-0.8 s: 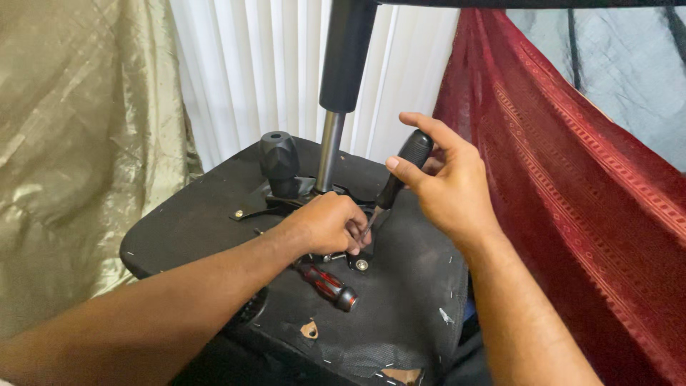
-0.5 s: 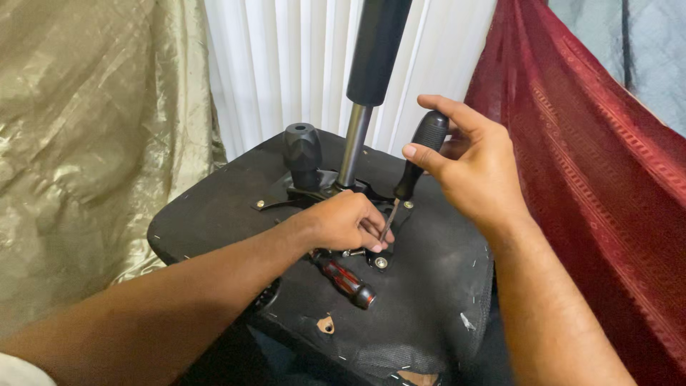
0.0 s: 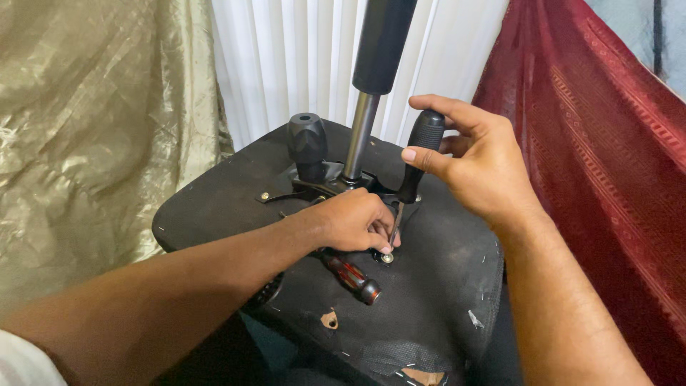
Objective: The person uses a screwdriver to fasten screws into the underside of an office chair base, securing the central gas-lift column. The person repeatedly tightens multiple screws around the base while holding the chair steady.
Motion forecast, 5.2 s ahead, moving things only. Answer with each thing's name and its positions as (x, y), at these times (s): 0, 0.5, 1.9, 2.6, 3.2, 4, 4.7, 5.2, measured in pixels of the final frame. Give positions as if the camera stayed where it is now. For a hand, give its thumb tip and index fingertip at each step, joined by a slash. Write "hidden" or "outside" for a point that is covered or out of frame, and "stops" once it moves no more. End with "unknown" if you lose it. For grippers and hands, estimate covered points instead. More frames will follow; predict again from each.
black-handled screwdriver: (413, 178) (423, 185) (421, 217) (445, 207) (436, 205) (431, 199) (413, 197) (420, 198)
left hand: (386, 252)/(394, 245) (382, 263)/(395, 246) (405, 256)/(404, 221) (405, 258)/(405, 231) (392, 259)/(401, 231) (389, 266)/(400, 232) (386, 269)/(395, 216) (386, 268)/(397, 225)
right hand: (406, 159)/(411, 105) (419, 165)/(431, 116) (425, 199)/(437, 139) (481, 149)/(479, 118) (455, 170)/(460, 116) (431, 156)/(449, 126) (400, 152)/(417, 115) (407, 166)/(428, 123)

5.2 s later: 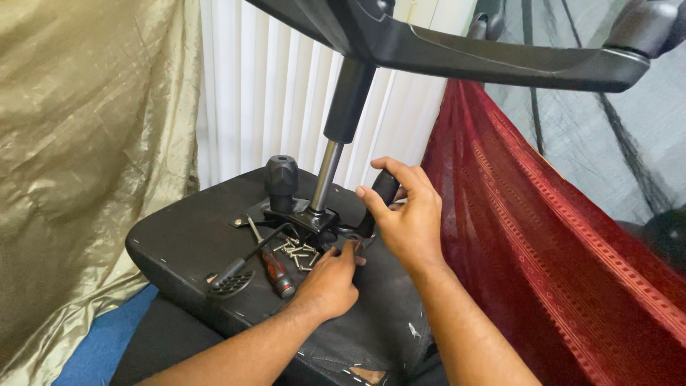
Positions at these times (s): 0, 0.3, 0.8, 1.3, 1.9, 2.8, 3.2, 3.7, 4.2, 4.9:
left hand: (344, 283)/(355, 248) (344, 279)/(357, 251) (342, 282)/(356, 256) (343, 278)/(357, 257) (341, 279)/(355, 257) (343, 278)/(358, 259) (344, 280)/(358, 263) (348, 278)/(359, 261) (347, 274)/(358, 255) (345, 272)/(359, 253)
right hand: (362, 193)/(377, 165) (384, 189)/(383, 155) (393, 185)/(387, 164) (384, 178)/(385, 164) (380, 174)/(377, 160) (379, 179)/(389, 160) (382, 178)/(387, 158) (379, 173)/(386, 156) (378, 175)/(385, 166) (385, 173)/(381, 160)

